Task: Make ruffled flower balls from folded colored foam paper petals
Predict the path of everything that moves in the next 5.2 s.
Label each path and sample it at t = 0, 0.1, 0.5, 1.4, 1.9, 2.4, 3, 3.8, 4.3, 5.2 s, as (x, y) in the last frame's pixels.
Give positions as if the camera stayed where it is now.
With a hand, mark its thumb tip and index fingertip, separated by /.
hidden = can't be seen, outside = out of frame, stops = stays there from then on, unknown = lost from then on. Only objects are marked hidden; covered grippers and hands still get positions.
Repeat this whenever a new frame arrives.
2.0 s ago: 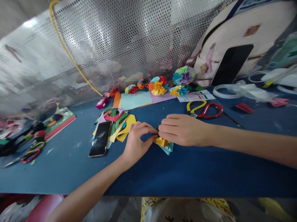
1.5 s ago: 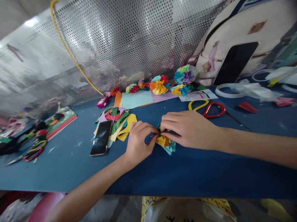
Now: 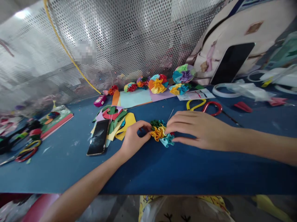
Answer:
multicolored ruffled foam flower ball: (162, 133) (162, 132) (162, 129) (162, 129) (162, 131) (164, 129) (165, 129) (166, 130) stops
left hand: (148, 133)/(151, 131) (148, 132)/(150, 131) (153, 130)/(152, 126) (151, 130)/(152, 123) (150, 129)/(148, 128) (157, 134)/(156, 131) (156, 129)/(156, 125) (156, 130)/(158, 129) (159, 128)/(160, 129) (161, 125)/(165, 122)
right hand: (173, 137)/(168, 133) (168, 147)/(164, 134) (168, 138)/(166, 129) (172, 136)/(172, 130) (170, 136)/(161, 121) (169, 135)/(163, 119) (170, 137)/(164, 121) (170, 137)/(164, 124) (170, 135)/(166, 121) (168, 124)/(171, 123)

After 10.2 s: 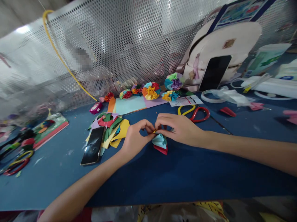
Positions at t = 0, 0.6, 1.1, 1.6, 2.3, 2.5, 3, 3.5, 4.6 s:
multicolored ruffled foam flower ball: (160, 142) (162, 143) (162, 143) (162, 143) (151, 135) (151, 135) (154, 137) (156, 138) (153, 141)
left hand: (153, 134)/(153, 132) (156, 135)/(154, 133) (156, 136)/(155, 133) (154, 133)/(156, 135) (146, 125)/(151, 126) (148, 125)/(151, 126) (151, 127)/(154, 129) (155, 128)/(158, 129) (150, 129)/(154, 131)
right hand: (156, 130)/(159, 131) (156, 131)/(157, 130) (155, 130)/(158, 130) (155, 128)/(159, 128) (167, 113)/(169, 115) (167, 116)/(167, 118) (169, 119)/(164, 124) (169, 120)/(162, 126) (160, 123)/(159, 125)

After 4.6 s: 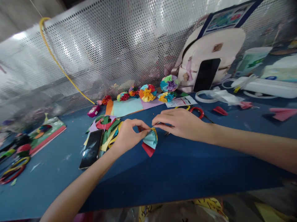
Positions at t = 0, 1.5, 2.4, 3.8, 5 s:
multicolored ruffled foam flower ball: (150, 141) (149, 143) (148, 140) (146, 133) (144, 136)
left hand: (147, 130)/(151, 132) (147, 132)/(148, 134) (145, 130)/(149, 132) (134, 129)/(137, 129) (135, 131)/(139, 130)
right hand: (156, 124)/(155, 126) (150, 128)/(153, 131) (154, 127)/(154, 130) (165, 109)/(166, 111) (149, 130)/(141, 126)

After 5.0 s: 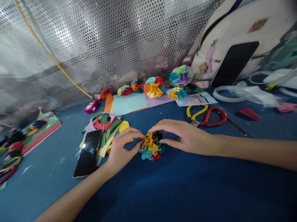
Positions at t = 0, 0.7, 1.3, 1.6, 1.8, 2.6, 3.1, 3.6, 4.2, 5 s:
multicolored ruffled foam flower ball: (152, 146) (149, 139) (160, 111) stops
left hand: (140, 139)/(146, 139) (135, 142)/(141, 133) (96, 146)/(89, 130) (97, 146)/(88, 125) (97, 145)/(84, 126) (165, 205)/(158, 196) (161, 201)/(146, 196) outside/(150, 217) outside/(150, 219) outside
right hand: (160, 140)/(148, 134) (153, 155)/(140, 127) (168, 124)/(161, 103) (168, 137)/(158, 117) (168, 140)/(156, 122) (141, 163)/(130, 154) (99, 144)/(101, 129) (74, 171)/(88, 128) (79, 172)/(89, 130) (97, 175)/(88, 180)

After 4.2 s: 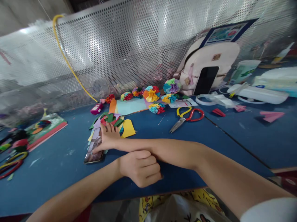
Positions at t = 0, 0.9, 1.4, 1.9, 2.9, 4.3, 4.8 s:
left hand: (165, 174)/(153, 171) (165, 180)/(153, 175) (164, 175)/(152, 172) (165, 176)/(153, 171) (164, 176)/(153, 171) (143, 144)/(138, 148) (141, 140)/(137, 147)
right hand: (93, 154)/(101, 123) (110, 153)/(102, 157) (109, 155)/(102, 159) (109, 153)/(101, 158) (109, 154)/(104, 157) (110, 123)/(105, 125) (110, 125)/(102, 125)

